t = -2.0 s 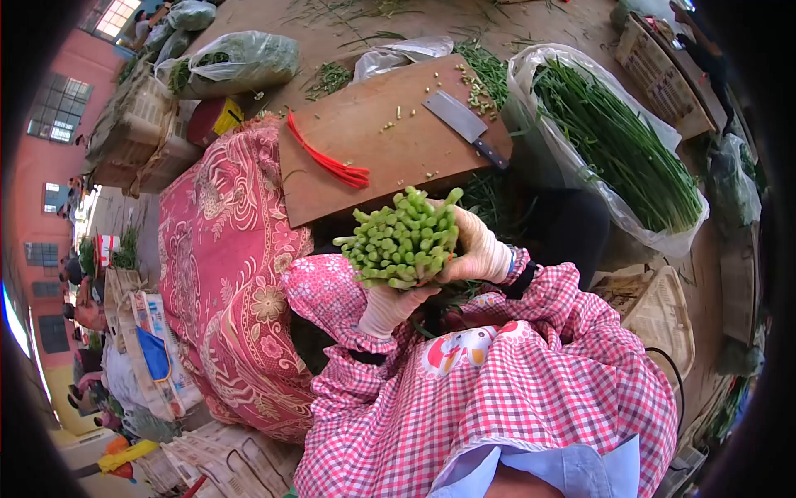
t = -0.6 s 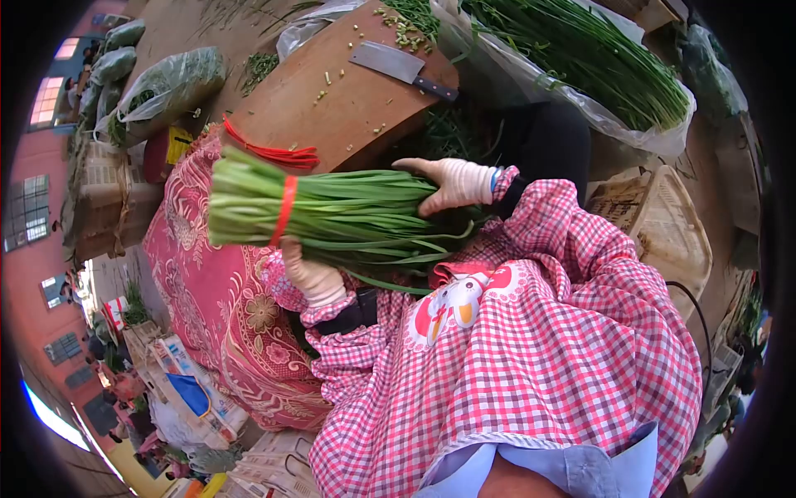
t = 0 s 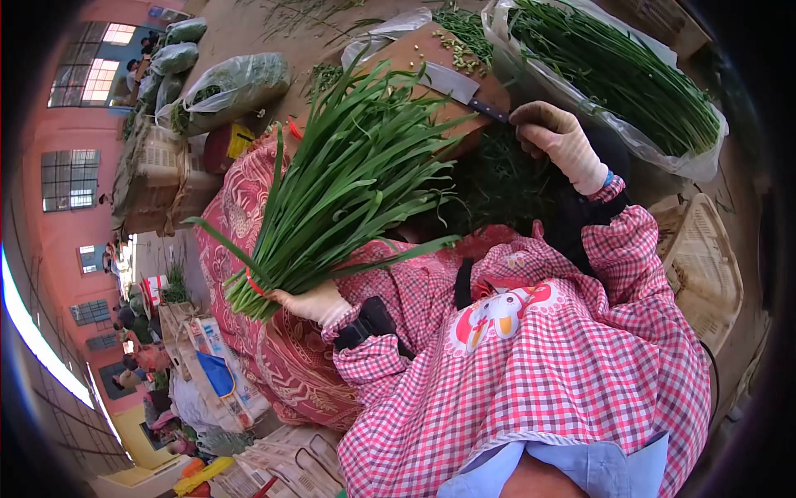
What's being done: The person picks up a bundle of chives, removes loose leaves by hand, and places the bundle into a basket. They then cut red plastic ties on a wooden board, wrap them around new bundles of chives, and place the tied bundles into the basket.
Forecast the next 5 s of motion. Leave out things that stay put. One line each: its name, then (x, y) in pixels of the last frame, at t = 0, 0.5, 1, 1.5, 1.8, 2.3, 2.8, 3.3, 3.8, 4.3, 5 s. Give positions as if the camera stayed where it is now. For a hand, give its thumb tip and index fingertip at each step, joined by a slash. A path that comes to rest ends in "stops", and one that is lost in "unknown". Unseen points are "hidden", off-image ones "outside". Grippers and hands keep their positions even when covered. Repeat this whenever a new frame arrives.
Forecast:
chive bundle tied with a red band: (333, 193) (352, 210) (358, 196) (365, 178) (363, 175) (368, 153) (327, 94) (329, 109) (347, 186) (743, 129) (694, 358)
left hand: (263, 292)/(270, 258) (275, 295)/(284, 259) (280, 279)/(294, 249) (283, 267)/(299, 238) (285, 263)/(300, 231) (289, 251)/(303, 218) (299, 209)/(310, 188) (328, 169)/(347, 149) (263, 152)/(289, 123) unknown
right hand: (521, 128)/(513, 120) (402, 163)/(399, 143) (471, 167)/(455, 183) (420, 247)/(415, 235) (445, 244)/(424, 204) (406, 344)/(385, 337) (344, 150)/(332, 125) (405, 211)/(368, 183) (605, 245)/(597, 118) unknown

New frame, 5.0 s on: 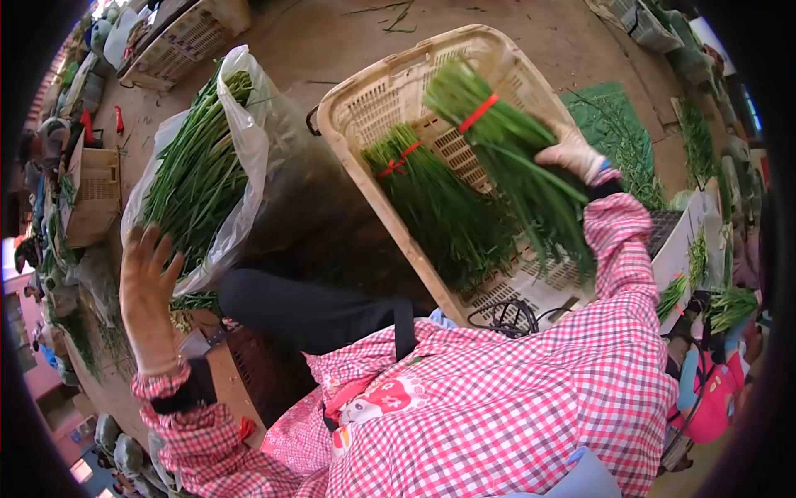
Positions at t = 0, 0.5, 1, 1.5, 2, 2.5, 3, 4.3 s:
chive bundle tied with a red band: (520, 162) (448, 192) (449, 191) (455, 168) hidden hidden hidden hidden
cleaver with a black handle: (214, 336) (214, 336) (214, 336) (214, 336) (214, 336) (197, 340) (223, 408) (193, 354)
bunch of red plastic ties: (245, 430) (245, 430) (245, 430) (245, 430) (245, 430) (246, 428) (249, 439) (245, 449)
left hand: (125, 268)/(138, 227) (160, 381)/(167, 365) (182, 376)/(189, 362) (254, 414)/(248, 409) (238, 441)/(252, 440) (230, 444)/(238, 453) (243, 444)/(238, 451) (247, 461)/(248, 458)
right hand: (541, 160)/(524, 117) (465, 173)/(465, 139) (462, 173)/(463, 143) (455, 168)/(461, 145) (203, 251)/(189, 231) (216, 350)/(195, 346) (225, 413)/(219, 407) (245, 444)/(245, 440)

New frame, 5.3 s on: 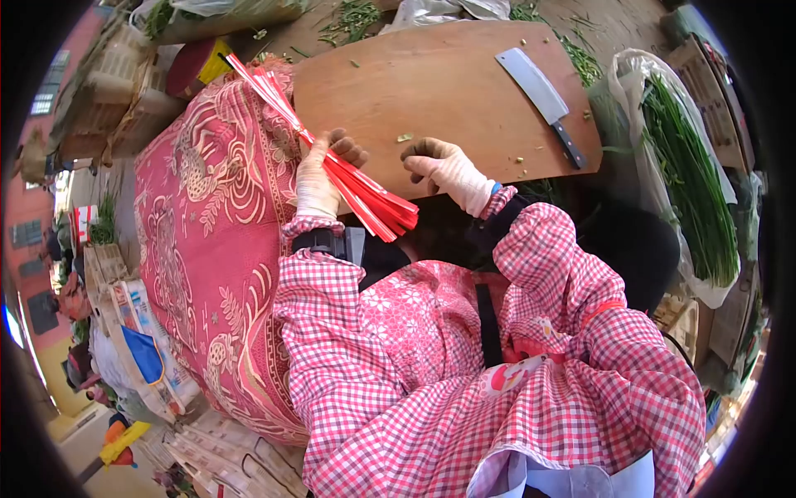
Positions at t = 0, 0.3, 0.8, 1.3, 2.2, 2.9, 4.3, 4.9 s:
bunch of red plastic ties: (323, 152) (345, 137) (353, 135) (350, 130) (349, 141) (344, 142) (368, 136) (363, 140)
left hand: (323, 132)/(339, 134) (351, 118)/(365, 125) (367, 116)/(377, 128) (363, 118)/(376, 125) (343, 115)/(359, 119) (337, 117)/(357, 119) (374, 107)/(387, 117) (359, 110)/(377, 118)
right hand: (404, 163)/(401, 161) (390, 183)/(390, 181) (404, 191)/(407, 183) (413, 182)/(413, 182) (467, 205)/(458, 204) (467, 208)/(464, 216) (464, 216)/(460, 207) (458, 221)/(453, 208)

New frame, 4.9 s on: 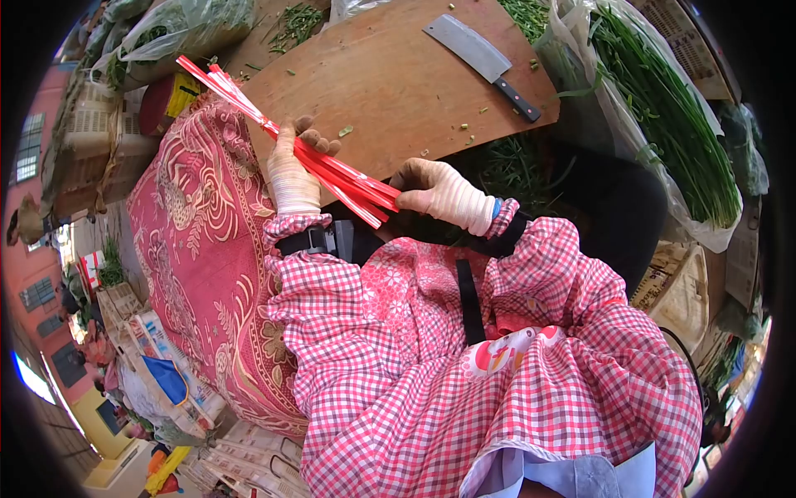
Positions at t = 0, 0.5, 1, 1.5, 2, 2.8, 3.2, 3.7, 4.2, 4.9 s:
bunch of red plastic ties: (296, 146) (299, 146) (307, 144) (305, 143) (308, 142) (313, 141) (310, 142) (306, 143) (284, 147) (294, 132)
single red plastic tie: hidden hidden hidden hidden hidden hidden hidden hidden (352, 180) (465, 95)
left hand: (286, 121)/(306, 122) (291, 121)/(311, 124) (304, 113)/(321, 119) (301, 116)/(319, 121) (306, 113)/(320, 122) (311, 113)/(328, 120) (309, 113)/(327, 119) (299, 116)/(319, 120) (273, 122)/(296, 125) (309, 128)/(281, 121)
right hand: (397, 203)/(394, 190) (402, 204)/(401, 188) (404, 200)/(400, 190) (411, 201)/(406, 185) (406, 197)/(404, 184) (405, 205)/(401, 188) (407, 183)/(405, 180) (402, 210)/(400, 205) (423, 202)/(419, 200) (553, 131)/(543, 123)

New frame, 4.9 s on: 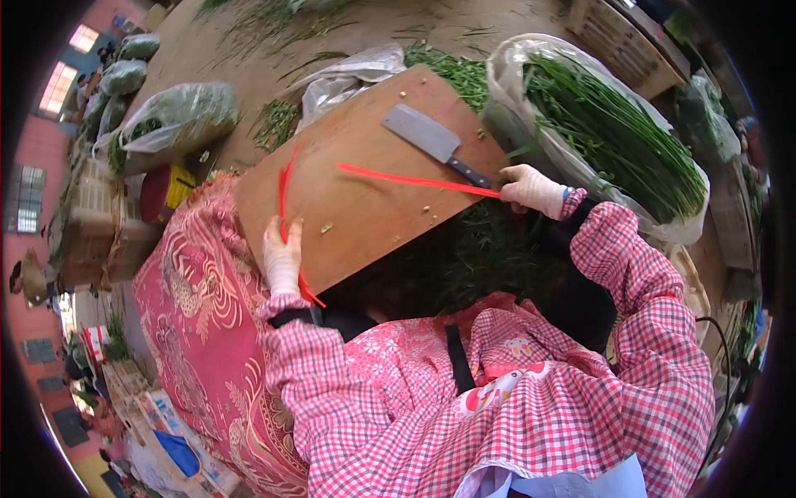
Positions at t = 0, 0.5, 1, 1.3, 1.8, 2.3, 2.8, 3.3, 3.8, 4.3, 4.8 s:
single red plastic tie: (420, 182) (429, 246) (423, 232) (408, 247) (364, 191) stops
loose bunch of chives: hidden hidden hidden hidden hidden hidden (654, 146) (668, 162) (644, 173) (649, 181) (639, 188)
left hand: (296, 227)/(272, 221) (374, 235)/(389, 234) (363, 243)/(381, 253) (375, 248)/(379, 260) (319, 200)/(334, 221) (393, 233)/(401, 254) (667, 187)/(664, 198) (681, 182)/(690, 195) (650, 194)/(653, 197) (645, 195)/(651, 201) (640, 208)/(645, 213)
right hand: (502, 194)/(495, 188) (529, 225)/(517, 218) (456, 250)/(443, 223) (417, 229)/(397, 205) (452, 170)/(445, 158) (588, 138)/(579, 101) (684, 181)/(687, 158) (676, 217)/(681, 199) (695, 215)/(695, 204) (653, 237)/(655, 226) (661, 245)/(663, 230)

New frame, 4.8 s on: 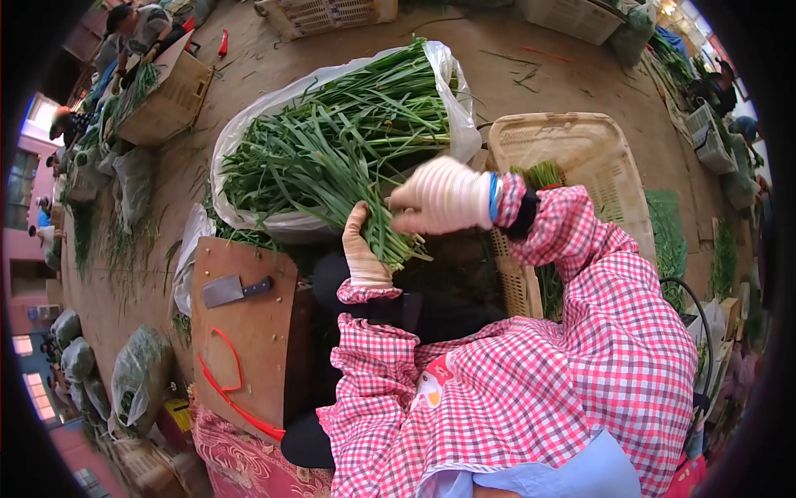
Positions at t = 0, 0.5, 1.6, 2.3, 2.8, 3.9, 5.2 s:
loose bunch of chives: (342, 193) (233, 273) (275, 325) (147, 348) (158, 344) (277, 458) (278, 435)
left hand: (362, 206)/(376, 197) (254, 317)/(277, 264) (351, 388)/(343, 361) (169, 358)/(155, 352) (171, 337)/(164, 326) (252, 486)/(249, 469) (257, 492)/(255, 485)
right hand: (403, 218)/(402, 192) (402, 156)/(375, 127) (278, 362)/(260, 348) (173, 368)/(147, 349) (176, 349)/(173, 339) (307, 418)/(298, 415) (340, 372)/(343, 368)

